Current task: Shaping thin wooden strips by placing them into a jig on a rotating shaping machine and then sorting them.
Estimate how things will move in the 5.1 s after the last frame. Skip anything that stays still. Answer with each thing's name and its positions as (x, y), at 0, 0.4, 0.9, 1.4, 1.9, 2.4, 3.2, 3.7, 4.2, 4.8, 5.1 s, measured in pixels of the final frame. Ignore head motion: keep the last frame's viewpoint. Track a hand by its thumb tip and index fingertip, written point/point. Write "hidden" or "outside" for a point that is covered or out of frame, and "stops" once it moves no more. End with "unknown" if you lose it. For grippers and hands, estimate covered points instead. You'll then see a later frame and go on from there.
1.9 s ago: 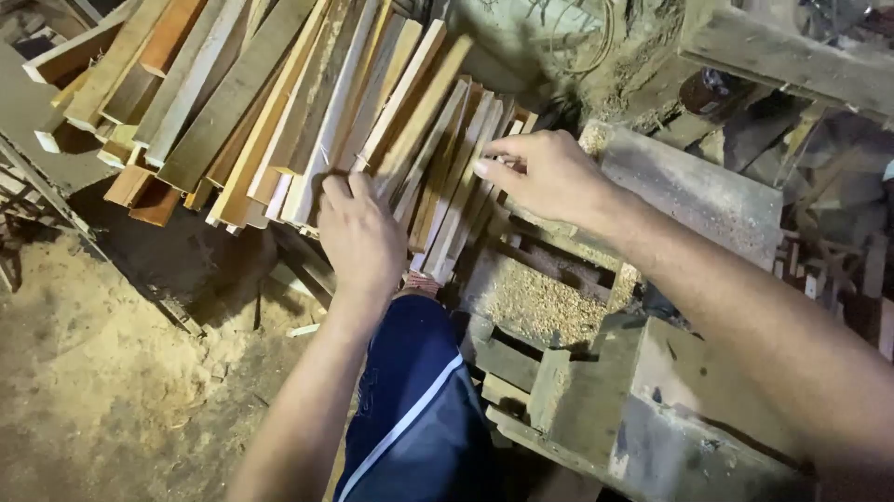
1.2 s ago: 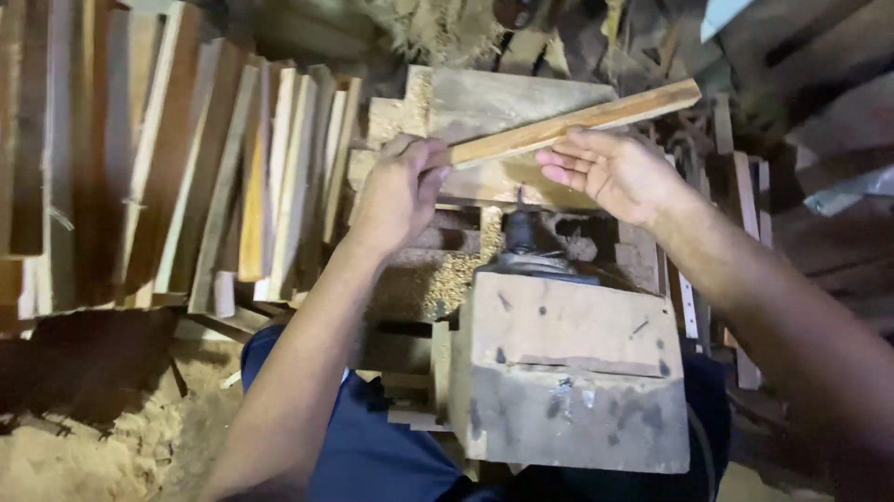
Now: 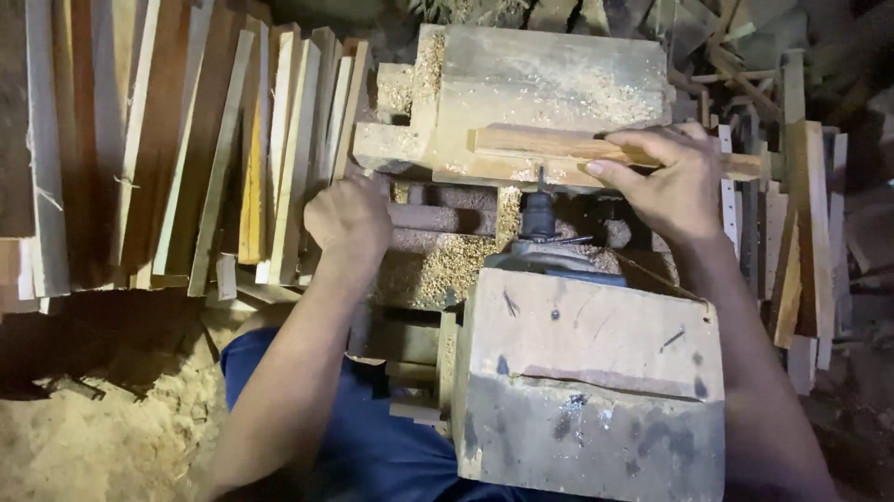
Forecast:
orange-brown wooden strip: (615, 152) (618, 154) (615, 153) (614, 150) (617, 153) (652, 154) (664, 160) (649, 157) (638, 163) (613, 157) (618, 157)
left hand: (365, 212)/(364, 223) (362, 210)/(365, 216) (361, 215)/(362, 215) (358, 213)/(358, 214) (424, 129)/(424, 121) (511, 165)/(524, 142) (524, 164)/(530, 145) (520, 157)/(526, 132) (514, 163)/(519, 145) (485, 161)/(490, 138) (489, 158)/(494, 140)
right hand: (589, 171)/(608, 142) (593, 168)/(609, 143) (591, 170)/(611, 144) (590, 167)/(603, 140) (592, 169)/(602, 140) (583, 169)/(599, 144) (591, 174)/(610, 153) (577, 166)/(598, 139) (568, 170)/(588, 148) (598, 174)/(621, 149) (601, 174)/(625, 150)

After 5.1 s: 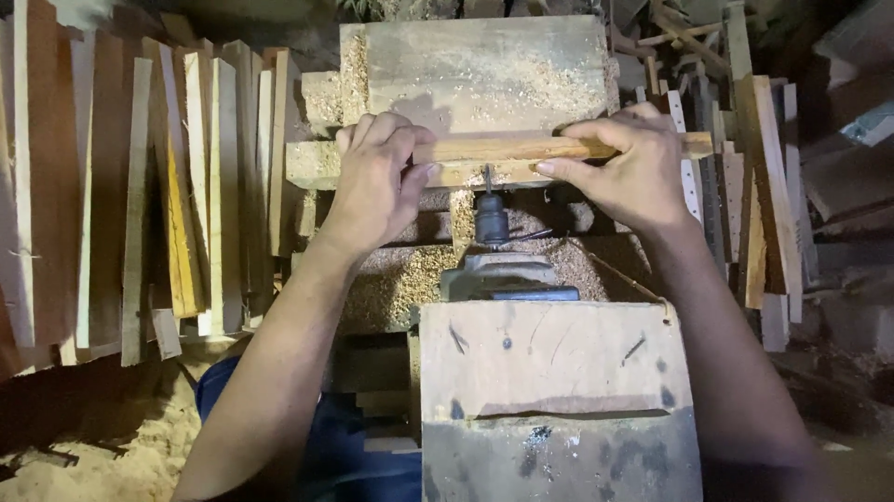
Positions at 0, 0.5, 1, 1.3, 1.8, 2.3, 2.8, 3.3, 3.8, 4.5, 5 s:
orange-brown wooden strip: (562, 148) (554, 146) (536, 149) (534, 157) (512, 147) (506, 155) (492, 146) (480, 154) (469, 145) (453, 150) (451, 155)
left hand: (428, 165)/(431, 145) (440, 165)/(455, 144) (446, 166)/(445, 147) (448, 175)/(445, 160) (447, 164)/(446, 140) (446, 171)/(444, 152) (439, 165)/(441, 138) (445, 170)/(443, 149) (430, 166)/(438, 137) (451, 164)/(446, 142) (449, 169)/(446, 149)
right hand: (546, 167)/(568, 138) (539, 169)/(562, 141) (519, 168)/(538, 140) (520, 175)/(541, 147) (530, 165)/(545, 139) (530, 173)/(547, 147) (534, 165)/(549, 139) (530, 175)/(544, 145) (532, 167)/(543, 139) (523, 166)/(535, 138) (527, 174)/(539, 146)

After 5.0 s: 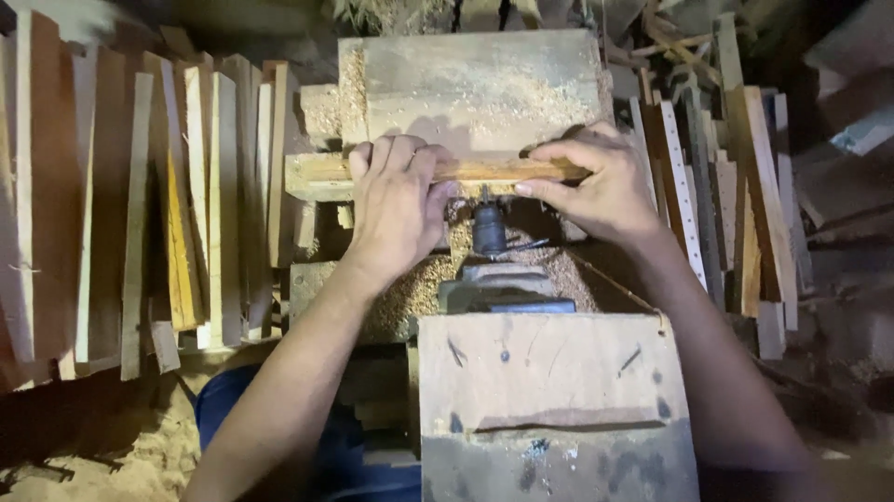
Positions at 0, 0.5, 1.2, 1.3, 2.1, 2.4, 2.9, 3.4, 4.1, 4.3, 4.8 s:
orange-brown wooden strip: (450, 170) (431, 162) (419, 155) (413, 160) (406, 174) (384, 163) (380, 170) (360, 167) (356, 174) (356, 174) (405, 143)
left hand: (449, 183)/(446, 164) (447, 181)/(444, 155) (435, 168)/(436, 149) (445, 181)/(451, 156) (449, 190)/(446, 169) (433, 182)/(441, 158) (450, 179)/(447, 159) (441, 178)/(443, 156) (450, 186)/(448, 166) (451, 186)/(448, 168) (436, 154)/(430, 141)
right hand: (525, 188)/(536, 161) (518, 182)/(530, 154) (519, 175)/(529, 146) (515, 181)/(521, 155) (515, 192)/(521, 165) (512, 181)/(514, 152) (509, 184)/(511, 157) (510, 178)/(510, 150) (511, 184)/(510, 161) (511, 183)/(509, 162) (517, 134)/(526, 157)

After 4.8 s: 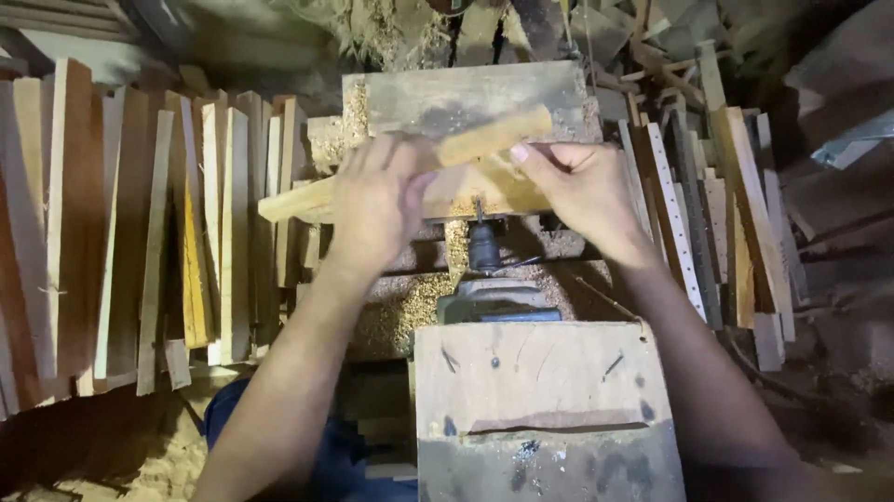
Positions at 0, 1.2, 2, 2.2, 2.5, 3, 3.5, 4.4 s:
orange-brown wooden strip: (405, 163) (577, 165) (590, 174) (591, 179) (590, 178) (570, 173) (569, 180) (549, 182)
left hand: (434, 172)/(428, 161) (448, 187)/(456, 167) (460, 197)/(463, 177) (460, 197)/(464, 179) (459, 195)/(466, 177) (437, 197)/(447, 174) (436, 199)/(451, 181) (443, 203)/(442, 185)
right hand: (508, 153)/(517, 173) (502, 184)/(515, 159) (518, 192)/(532, 173) (519, 197)/(531, 176) (517, 196)/(529, 173) (522, 193)/(537, 170) (525, 198)/(541, 177) (513, 202)/(529, 177)

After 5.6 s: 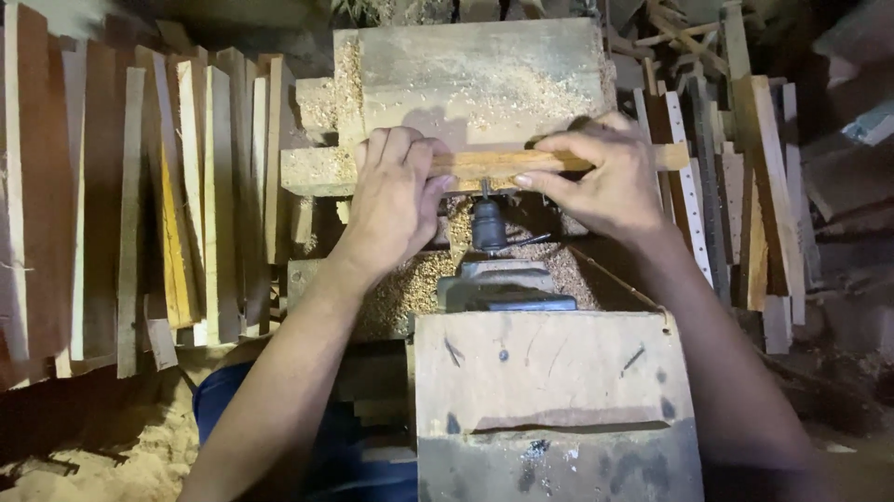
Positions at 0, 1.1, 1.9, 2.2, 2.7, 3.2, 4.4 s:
orange-brown wooden strip: (536, 160) (509, 162) (478, 156) (479, 162) (449, 156) (449, 162) (424, 154)
right hand: (524, 180)/(538, 157) (516, 182)/(531, 156) (527, 172)/(542, 145) (525, 181)/(541, 152) (527, 173)/(537, 144) (527, 179)/(540, 151) (522, 169)/(530, 132)

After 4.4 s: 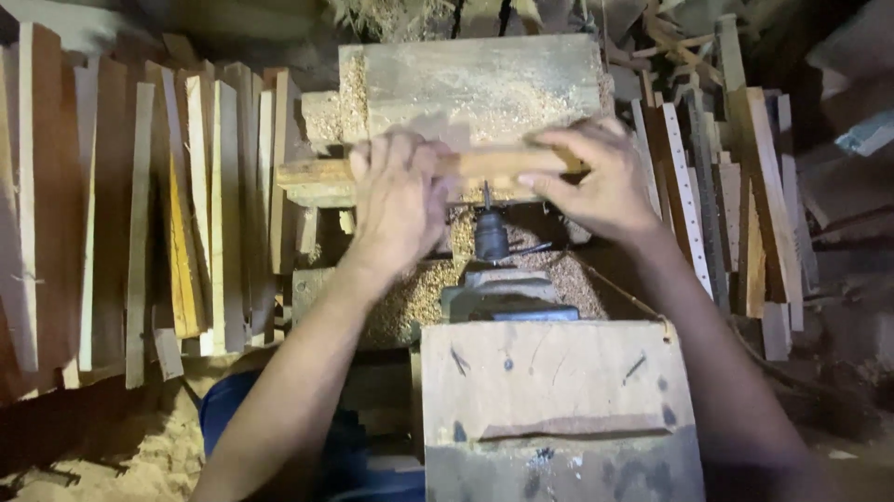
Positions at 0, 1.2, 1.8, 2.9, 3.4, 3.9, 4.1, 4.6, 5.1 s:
orange-brown wooden strip: (427, 166) (383, 165) (380, 177) (355, 176) (376, 152) (556, 134) (708, 137) (755, 206) hidden
left hand: (440, 182)/(441, 164) (434, 185)/(443, 153) (451, 186)/(446, 166) (452, 186)/(447, 166) (415, 171)/(418, 142) (468, 164)/(473, 114) (586, 167)/(596, 103) (648, 179)/(659, 120) (213, 286)/(166, 254)
right hand: (524, 180)/(531, 145) (517, 179)/(522, 150) (520, 191)/(522, 166) (509, 190)/(509, 165) (517, 172)/(515, 131) (626, 214)/(649, 181) (736, 229)/(759, 215) (748, 252)/(767, 231) (418, 205)/(406, 160)

